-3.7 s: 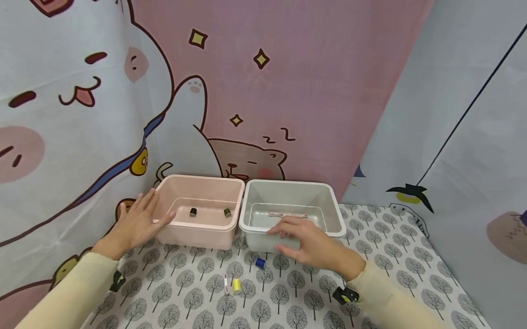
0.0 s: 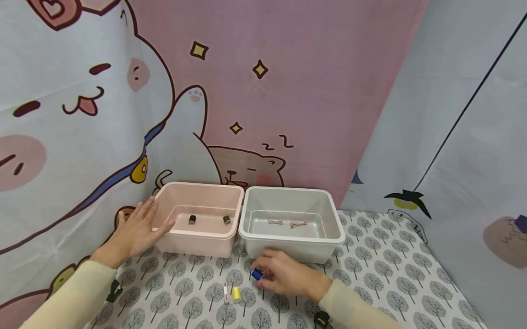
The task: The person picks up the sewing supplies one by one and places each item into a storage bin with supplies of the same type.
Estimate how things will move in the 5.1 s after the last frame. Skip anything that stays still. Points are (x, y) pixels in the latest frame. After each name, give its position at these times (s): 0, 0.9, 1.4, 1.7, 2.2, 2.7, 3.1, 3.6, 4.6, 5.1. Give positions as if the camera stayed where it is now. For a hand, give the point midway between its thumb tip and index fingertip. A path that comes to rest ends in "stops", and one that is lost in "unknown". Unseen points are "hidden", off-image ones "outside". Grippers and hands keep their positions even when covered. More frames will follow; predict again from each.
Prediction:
blue thread spool: (257, 274) (248, 272) (241, 264) (239, 255) (236, 240) (231, 224) (229, 213) (223, 203) (212, 189) (216, 205)
right hand: (259, 279) (251, 276) (243, 268) (241, 259) (237, 243) (232, 229) (230, 217) (224, 207) (212, 192) (215, 189)

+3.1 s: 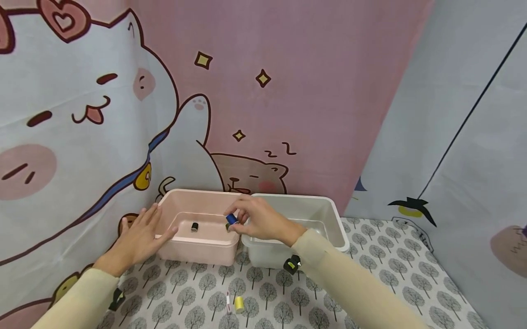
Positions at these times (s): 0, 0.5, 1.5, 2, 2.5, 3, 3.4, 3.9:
blue thread spool: (231, 219) (225, 210) (215, 195) (219, 211) (223, 227) stops
right hand: (233, 224) (227, 214) (215, 198) (217, 196) (232, 198) (235, 208) (238, 222) (242, 241)

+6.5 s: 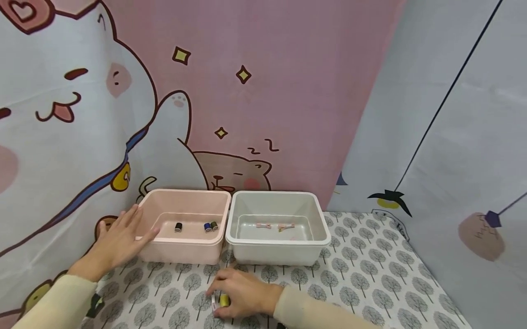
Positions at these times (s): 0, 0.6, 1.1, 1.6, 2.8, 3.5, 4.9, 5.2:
small pink and white seam ripper: (213, 301) (213, 302) (212, 301) (213, 295) (223, 272) (235, 243) (258, 200) (258, 196)
right hand: (214, 307) (214, 308) (213, 304) (214, 298) (225, 275) (237, 246) (261, 201) (261, 196)

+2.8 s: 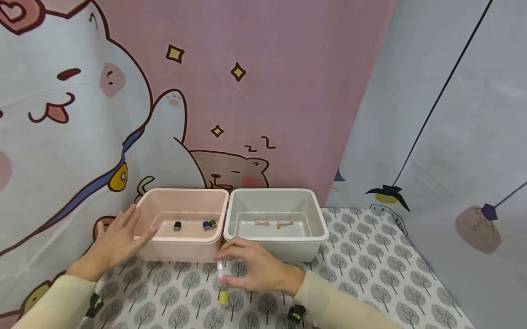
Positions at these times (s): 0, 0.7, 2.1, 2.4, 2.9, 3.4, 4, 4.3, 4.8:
small pink and white seam ripper: (221, 271) (232, 242) (255, 198) (256, 194) (251, 193) hidden hidden hidden hidden
right hand: (223, 273) (235, 244) (258, 199) (258, 194) (254, 194) (252, 197) (255, 197) (256, 199) (254, 209)

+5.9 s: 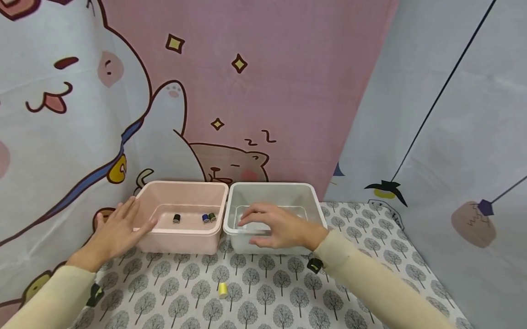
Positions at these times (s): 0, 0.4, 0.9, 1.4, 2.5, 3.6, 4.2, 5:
right hand: (250, 236) (246, 249) (239, 267) (233, 280) (225, 293) (225, 296) (224, 295) (222, 286)

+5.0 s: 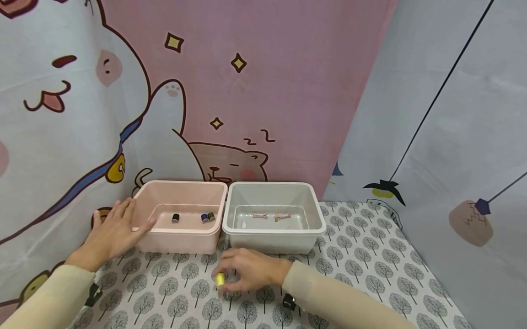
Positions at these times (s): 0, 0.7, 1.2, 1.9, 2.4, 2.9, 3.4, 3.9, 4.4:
yellow thread spool: (220, 280) (213, 261) (209, 239) (202, 214) (197, 202) (195, 193) (190, 189) (189, 187) (185, 186)
right hand: (222, 285) (215, 267) (211, 245) (205, 219) (199, 206) (196, 196) (192, 192) (190, 190) (186, 188)

